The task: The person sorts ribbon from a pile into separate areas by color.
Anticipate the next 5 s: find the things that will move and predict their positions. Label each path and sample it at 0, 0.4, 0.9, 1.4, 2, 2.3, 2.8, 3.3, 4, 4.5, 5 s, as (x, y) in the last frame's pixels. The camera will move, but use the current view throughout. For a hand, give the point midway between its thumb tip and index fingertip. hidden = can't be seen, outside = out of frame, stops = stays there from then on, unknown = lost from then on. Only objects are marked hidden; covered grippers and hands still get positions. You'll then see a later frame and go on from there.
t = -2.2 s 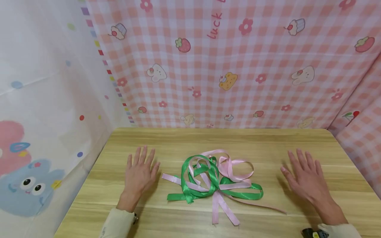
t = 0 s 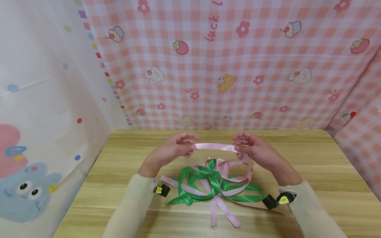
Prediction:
pink satin ribbon: (219, 147) (218, 145) (217, 154) (218, 162) (219, 165) (218, 156) (218, 139) stops
left hand: (196, 143) (174, 136) (146, 147) (137, 152) (138, 154) (143, 149) (151, 137) (151, 137) (150, 137) (162, 141) (209, 164)
right hand: (230, 144) (248, 140) (276, 144) (302, 156) (304, 162) (295, 155) (284, 137) (279, 137) (282, 137) (264, 150) (233, 173)

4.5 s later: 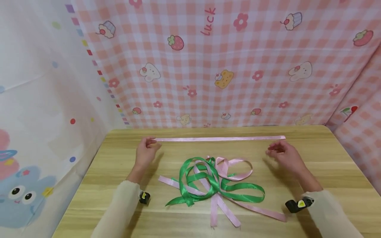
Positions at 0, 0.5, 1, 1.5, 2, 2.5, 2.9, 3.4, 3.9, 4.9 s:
pink satin ribbon: (236, 178) (236, 178) (230, 179) (232, 176) (230, 157) (222, 156) (220, 154) (216, 160) (213, 165) (213, 161)
left hand: (159, 140) (208, 164) (226, 173) (228, 167) (214, 148) (195, 146) (177, 148) (158, 150) (145, 154) (135, 153)
right hand: (264, 148) (232, 172) (229, 177) (232, 169) (241, 153) (250, 148) (265, 148) (271, 157) (279, 162) (293, 157)

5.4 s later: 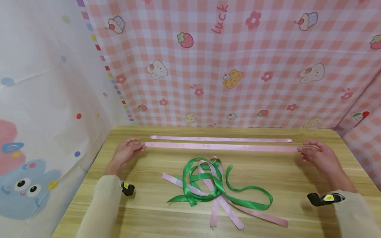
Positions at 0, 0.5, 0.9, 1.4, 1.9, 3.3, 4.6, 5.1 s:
left hand: (144, 141) (147, 139) (149, 138) (150, 138) (150, 138) (153, 140) (201, 160) (197, 157)
right hand: (295, 145) (290, 142) (289, 142) (288, 141) (288, 141) (281, 143) (207, 161) (206, 159)

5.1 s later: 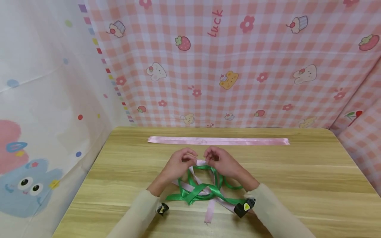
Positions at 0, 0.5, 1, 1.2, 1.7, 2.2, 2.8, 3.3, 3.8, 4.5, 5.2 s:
pink satin ribbon: (201, 163) (200, 159) (201, 156) (202, 152) (208, 147) (212, 148) (217, 154) (217, 158) (218, 160) (218, 149) (218, 145)
left hand: (196, 156) (195, 151) (191, 150) (186, 150) (175, 144) (162, 142) (150, 146) (143, 149) (138, 151) (145, 144) (149, 139)
right hand: (204, 158) (206, 153) (212, 148) (217, 142) (237, 142) (260, 144) (284, 149) (291, 155) (297, 158) (290, 146) (287, 143)

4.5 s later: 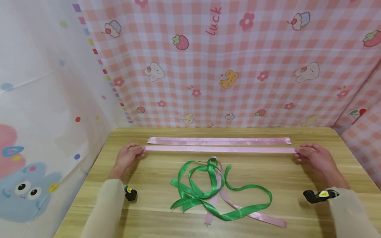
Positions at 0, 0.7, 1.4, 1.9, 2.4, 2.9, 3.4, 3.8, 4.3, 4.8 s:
left hand: (145, 145) (148, 140) (149, 142) (149, 142) (147, 142) (158, 143) (195, 148) (204, 151) (209, 155) (207, 155)
right hand: (292, 146) (288, 143) (288, 144) (289, 143) (291, 143) (277, 143) (240, 153) (221, 155) (216, 157) (216, 158)

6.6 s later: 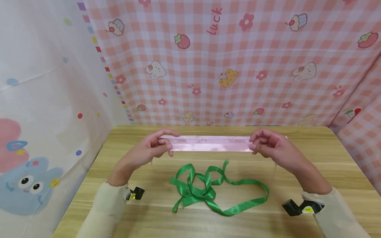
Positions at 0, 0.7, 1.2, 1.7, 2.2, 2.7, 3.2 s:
pink satin ribbon: (211, 148) (211, 153) (212, 155) (214, 162) (215, 163) (217, 160) (218, 153)
left hand: (175, 141) (157, 144) (150, 146) (142, 153) (137, 154) (137, 150) (145, 147)
right hand: (248, 143) (264, 150) (276, 152) (286, 157) (292, 159) (294, 157) (290, 149)

